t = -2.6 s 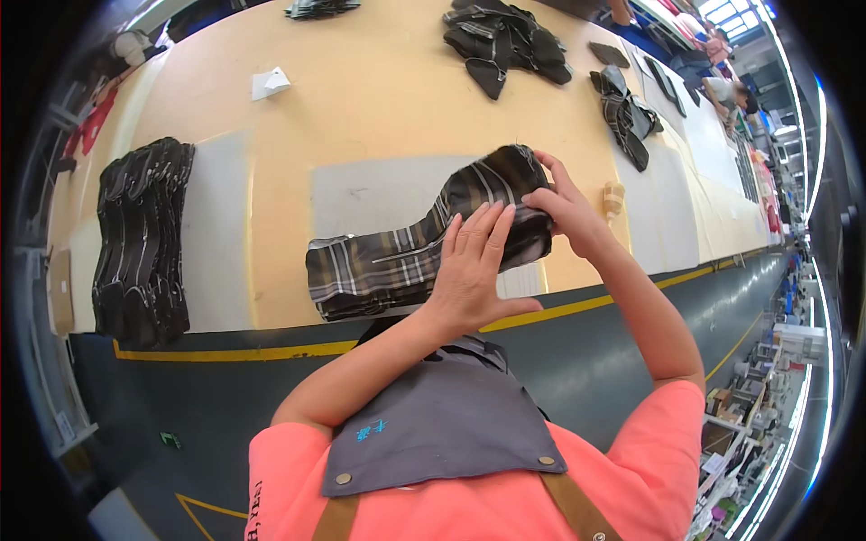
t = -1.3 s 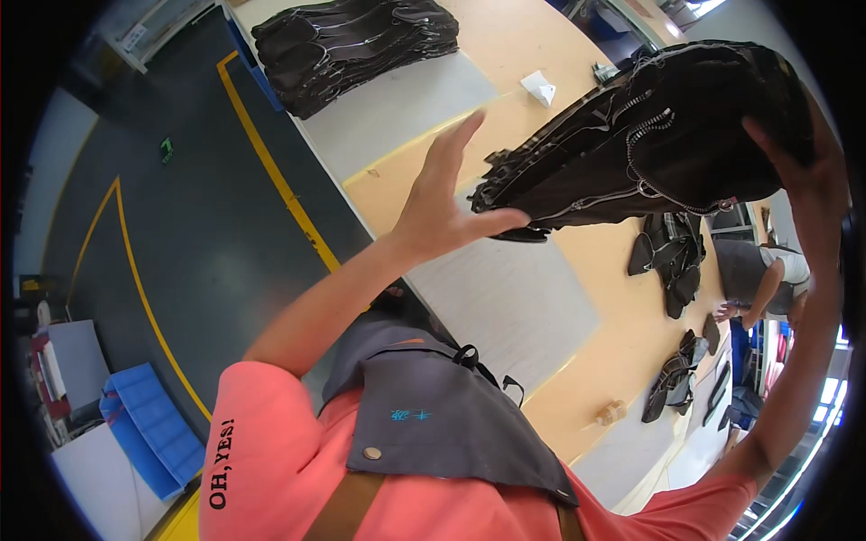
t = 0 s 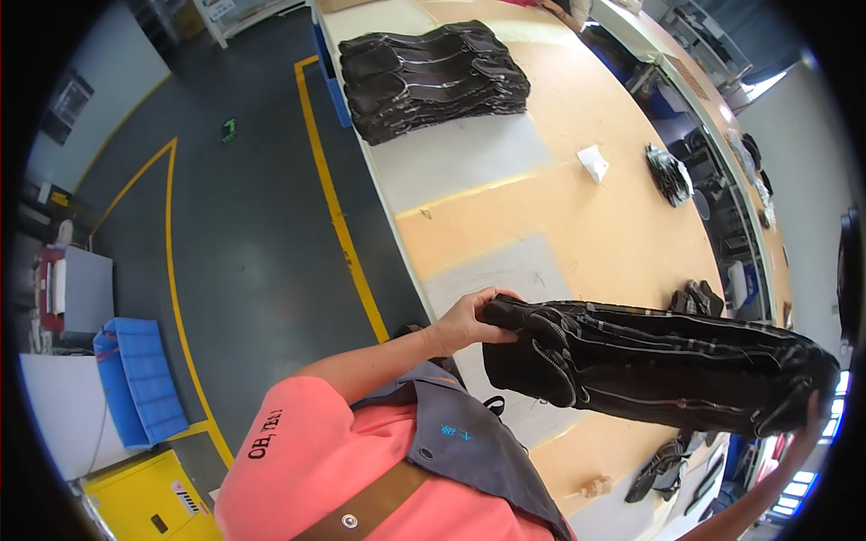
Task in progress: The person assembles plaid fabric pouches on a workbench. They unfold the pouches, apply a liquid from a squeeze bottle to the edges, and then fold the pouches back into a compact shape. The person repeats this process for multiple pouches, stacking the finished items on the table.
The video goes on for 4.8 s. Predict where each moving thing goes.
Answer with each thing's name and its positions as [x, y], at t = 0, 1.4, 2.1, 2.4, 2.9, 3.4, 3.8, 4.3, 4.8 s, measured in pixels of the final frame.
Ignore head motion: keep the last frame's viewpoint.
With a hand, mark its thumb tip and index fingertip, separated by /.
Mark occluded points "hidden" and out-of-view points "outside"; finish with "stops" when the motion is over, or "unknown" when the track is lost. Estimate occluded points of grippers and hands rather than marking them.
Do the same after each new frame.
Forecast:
stack of black plaid-lined pouches: [656, 365] [469, 144] [469, 135] stops
loose heap of black plaid pouches: [697, 300] [697, 300] [697, 300] [697, 300] [697, 300] [682, 330] [664, 324] [644, 314] [644, 314]
black plaid-lined pouch: hidden hidden hidden hidden hidden hidden hidden [649, 352] [720, 347]
black plaid-lined pouch: hidden hidden hidden hidden hidden [658, 333] [636, 309] [620, 296] [620, 296]
left hand: [509, 339]/[521, 303] [377, 164]/[374, 172] [454, 133]/[460, 147] [652, 177]/[676, 214] [716, 392]/[704, 407] [574, 296]/[578, 284] [571, 296]/[578, 283] [573, 295]/[578, 284] [586, 284]/[582, 275]
right hand: [810, 388]/[823, 367] [549, 128]/[555, 133] [563, 218]/[579, 210] [603, 336]/[609, 334] [668, 370]/[671, 368] [695, 339]/[709, 341] [670, 327]/[682, 329] [670, 370]/[668, 378] [753, 366]/[753, 369]

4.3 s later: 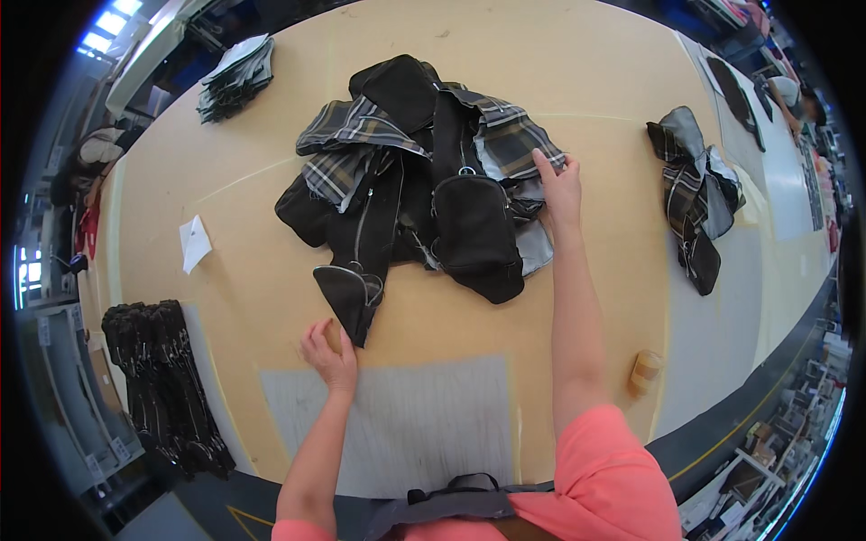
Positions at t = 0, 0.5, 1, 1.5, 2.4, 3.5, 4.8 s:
black plaid-lined pouch: [487, 183] [508, 75] outside [499, 515] [425, 441] [422, 440] [415, 462]
left hand: [342, 331]/[327, 322] [322, 328]/[313, 318] [331, 427]/[327, 408] [353, 486]/[351, 463] [319, 449]/[303, 439] [315, 445]/[312, 444] [384, 466]/[355, 442]
right hand: [535, 153]/[552, 152] outside unknown

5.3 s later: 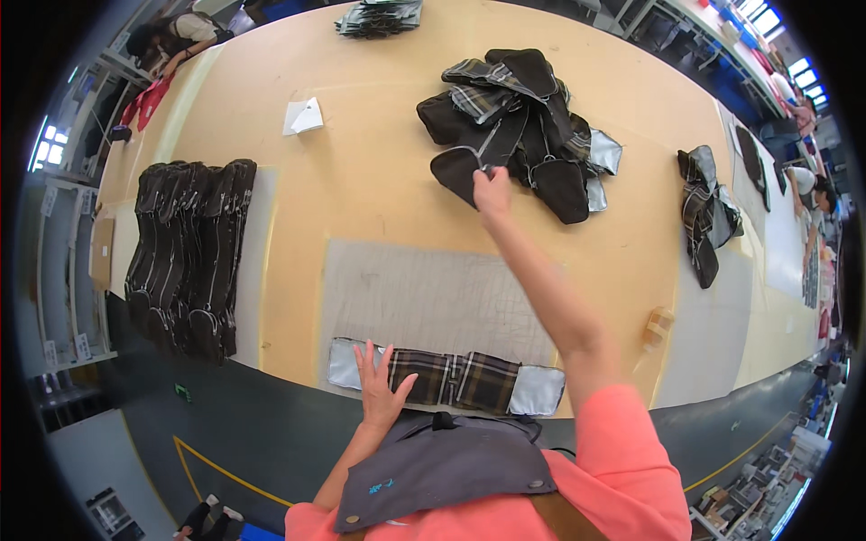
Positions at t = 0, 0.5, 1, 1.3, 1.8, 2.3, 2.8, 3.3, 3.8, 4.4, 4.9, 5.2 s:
black plaid-lined pouch: [494, 138] [567, 61] [570, 285] [608, 214] [478, 295] [447, 312] [439, 299] [446, 304] [454, 313] stops
left hand: [413, 379]/[390, 350] [396, 383]/[377, 355] [413, 310]/[447, 316] [445, 302]/[451, 302] [361, 274]/[364, 269] [336, 281]/[327, 268] [336, 284]/[322, 268] [341, 294]/[330, 285] [334, 291]/[337, 297] [431, 321]/[425, 308] [411, 324]/[409, 301] [412, 324]/[410, 301]
right hand: [475, 170]/[485, 170] outside unknown

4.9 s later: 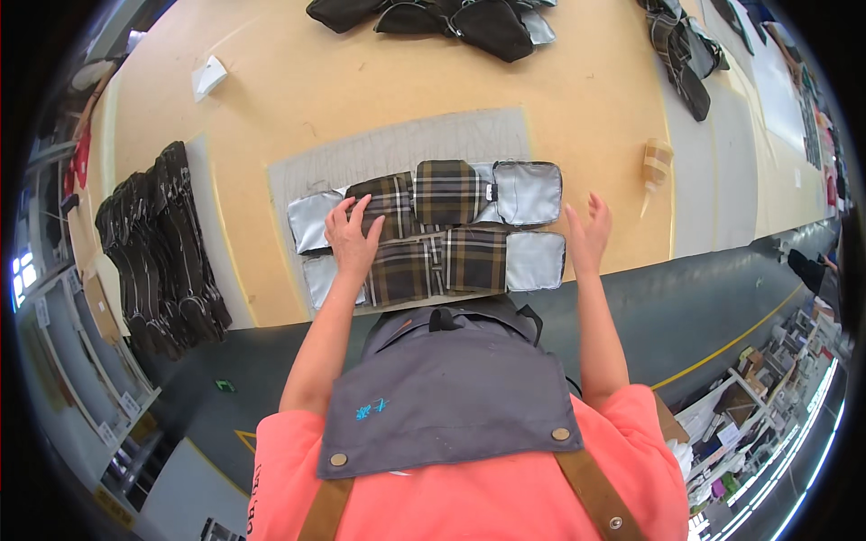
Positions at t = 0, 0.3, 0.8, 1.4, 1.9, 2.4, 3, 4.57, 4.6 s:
black plaid-lined pouch: hidden hidden [470, 1] outside outside outside outside [393, 137] [394, 136]
left hand: [379, 220]/[367, 197] [380, 220]/[369, 197] [380, 224]/[358, 199] [382, 226]/[363, 207] [369, 245]/[351, 229] [366, 222]/[346, 207] [430, 137]/[431, 140] [303, 172]/[298, 163] [302, 173]/[299, 165]
right hand: [566, 210]/[587, 197] [558, 248]/[567, 239] [576, 148]/[585, 134] [506, 40]/[521, 20] [508, 33]/[515, 15] unknown

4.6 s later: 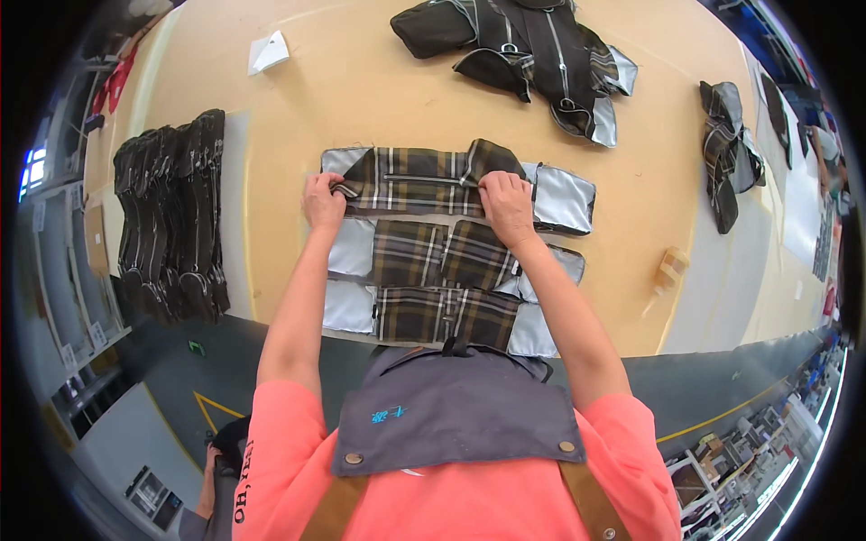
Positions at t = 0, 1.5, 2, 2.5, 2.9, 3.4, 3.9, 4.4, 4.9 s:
black plaid-lined pouch: [440, 183] [452, 189] [453, 197] stops
black plaid-lined pouch: [559, 57] [559, 57] [549, 26] outside [682, 45] [502, 79] [455, 111] [464, 117] [473, 118]
left hand: [337, 187]/[337, 178] [449, 201]/[437, 185] [497, 115]/[503, 80] [513, 56]/[517, 28] [518, 62]/[561, 91] [369, 99]/[368, 95] [353, 116]/[314, 108] [360, 124]/[342, 122] [348, 118]/[342, 122]
right hand: [482, 190]/[486, 177] [533, 146]/[553, 136] [589, 96]/[599, 92] unknown

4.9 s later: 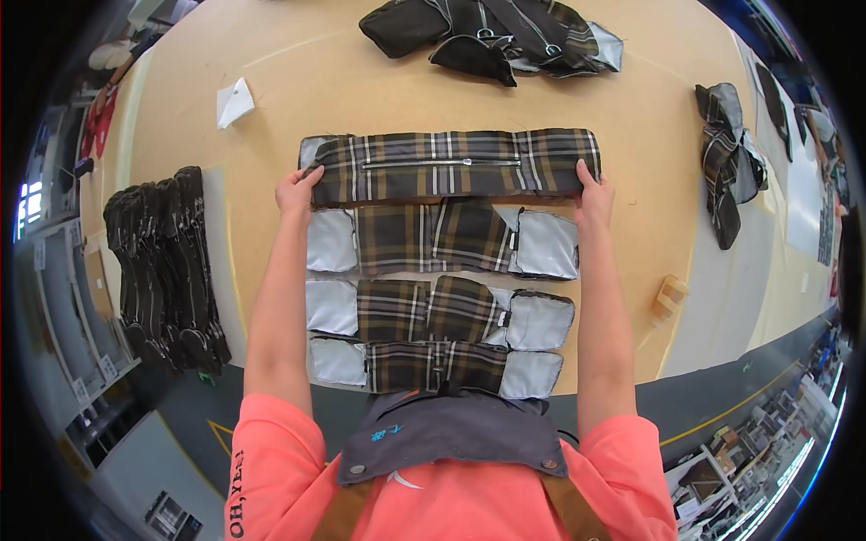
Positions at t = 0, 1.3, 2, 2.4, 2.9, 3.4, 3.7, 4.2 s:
squeeze bottle of amber liquid: [667, 298] [671, 296] [694, 263] [697, 286] [690, 264] [674, 281] [653, 291] hidden
left hand: [322, 164]/[317, 167] [516, 193]/[526, 162] [496, 200]/[506, 163] unknown
right hand: [579, 158]/[580, 157] [665, 287]/[676, 286] [717, 272]/[704, 250] [717, 300]/[712, 276] [713, 284]/[702, 252] [699, 278]/[683, 260] [649, 276]/[675, 272] [580, 61]/[610, 57]

